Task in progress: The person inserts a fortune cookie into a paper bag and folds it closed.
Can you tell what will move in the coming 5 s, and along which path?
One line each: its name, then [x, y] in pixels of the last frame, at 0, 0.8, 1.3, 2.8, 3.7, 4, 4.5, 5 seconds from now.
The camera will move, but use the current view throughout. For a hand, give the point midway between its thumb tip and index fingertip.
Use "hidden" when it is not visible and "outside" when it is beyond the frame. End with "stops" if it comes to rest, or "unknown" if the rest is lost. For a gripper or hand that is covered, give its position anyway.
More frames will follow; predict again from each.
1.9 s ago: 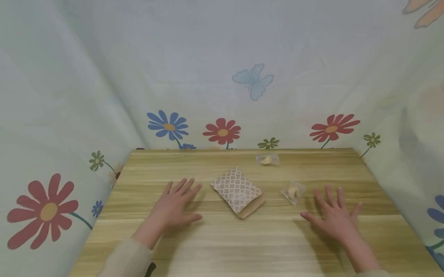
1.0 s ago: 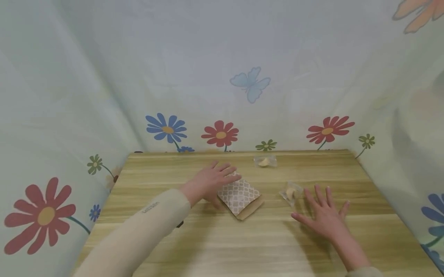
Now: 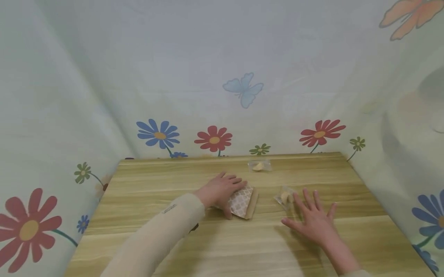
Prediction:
patterned paper bag: [238, 201] [237, 199] [235, 199] [219, 207] stops
left hand: [235, 198] [238, 197] [235, 195] [216, 205] stops

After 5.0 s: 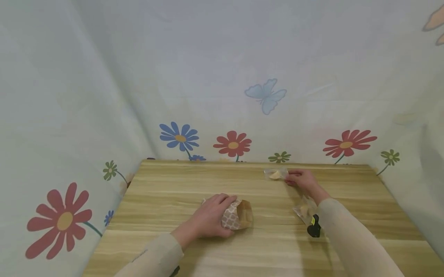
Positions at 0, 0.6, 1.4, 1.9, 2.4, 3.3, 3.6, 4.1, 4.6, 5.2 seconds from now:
patterned paper bag: [233, 215] [233, 214] [237, 213] [239, 214] [240, 213] stops
wrapped fortune cookie: [276, 175] [275, 176] [276, 185] [271, 199] [266, 205] [261, 217] [260, 219] [260, 219] [259, 216] [257, 214]
left hand: [231, 212] [231, 211] [235, 211] [237, 211] [239, 210] [240, 211] [240, 212] [242, 214] stops
right hand: [282, 174] [281, 173] [282, 178] [278, 189] [274, 193] [264, 203] [262, 205] [261, 204] [256, 198] [254, 194]

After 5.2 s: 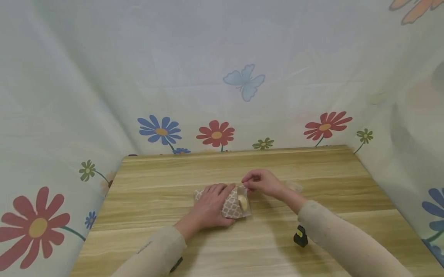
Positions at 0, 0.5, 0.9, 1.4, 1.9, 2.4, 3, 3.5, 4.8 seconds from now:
patterned paper bag: [230, 204] [229, 202] [229, 201] [229, 201] [229, 199] [231, 198] [233, 195] [233, 192] [235, 196]
left hand: [231, 201] [230, 199] [230, 198] [230, 197] [231, 196] [230, 195] [231, 192] [230, 190] [233, 194]
right hand: [239, 182] [239, 184] [240, 193] [240, 199] [237, 197] [245, 187] [242, 188] [243, 183] [261, 182]

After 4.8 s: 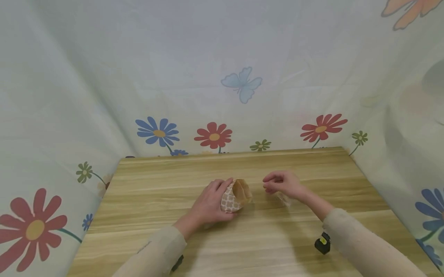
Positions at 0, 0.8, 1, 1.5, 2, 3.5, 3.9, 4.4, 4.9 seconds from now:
wrapped fortune cookie: [285, 196] [285, 196] [286, 194] [279, 191] [275, 188] [266, 181] [265, 183] [262, 184] [262, 185]
right hand: [259, 183] [287, 184] [287, 185] [280, 184] [276, 182] [267, 176] [264, 175] stops

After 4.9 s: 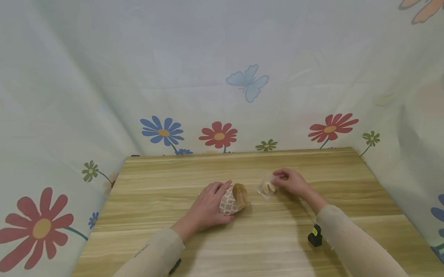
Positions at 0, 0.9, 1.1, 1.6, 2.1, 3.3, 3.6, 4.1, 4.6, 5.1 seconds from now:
wrapped fortune cookie: [268, 188] [263, 180] [259, 182] [254, 200] [252, 208] [249, 204] [249, 202] [247, 200] [245, 201] hidden
right hand: [267, 177] [267, 169] [262, 171] [253, 185] [249, 193] [248, 191] [247, 188] [244, 189] [244, 201] [250, 192]

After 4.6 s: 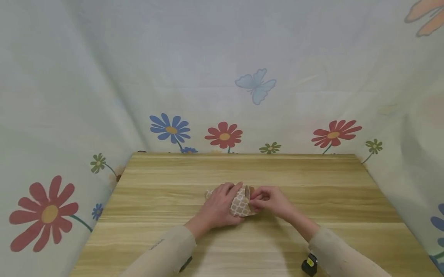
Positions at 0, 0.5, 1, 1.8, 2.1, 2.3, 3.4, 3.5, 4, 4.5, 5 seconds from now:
patterned paper bag: [238, 202] [239, 201] [241, 198] [245, 202] [246, 204] [248, 207] [250, 213] stops
left hand: [238, 199] [238, 198] [238, 195] [238, 186] [238, 183] [240, 185] [237, 190] [237, 190] [233, 191] stops
right hand: [246, 199] [252, 192] [252, 197] [260, 187] [261, 186] [261, 186] [263, 195] stops

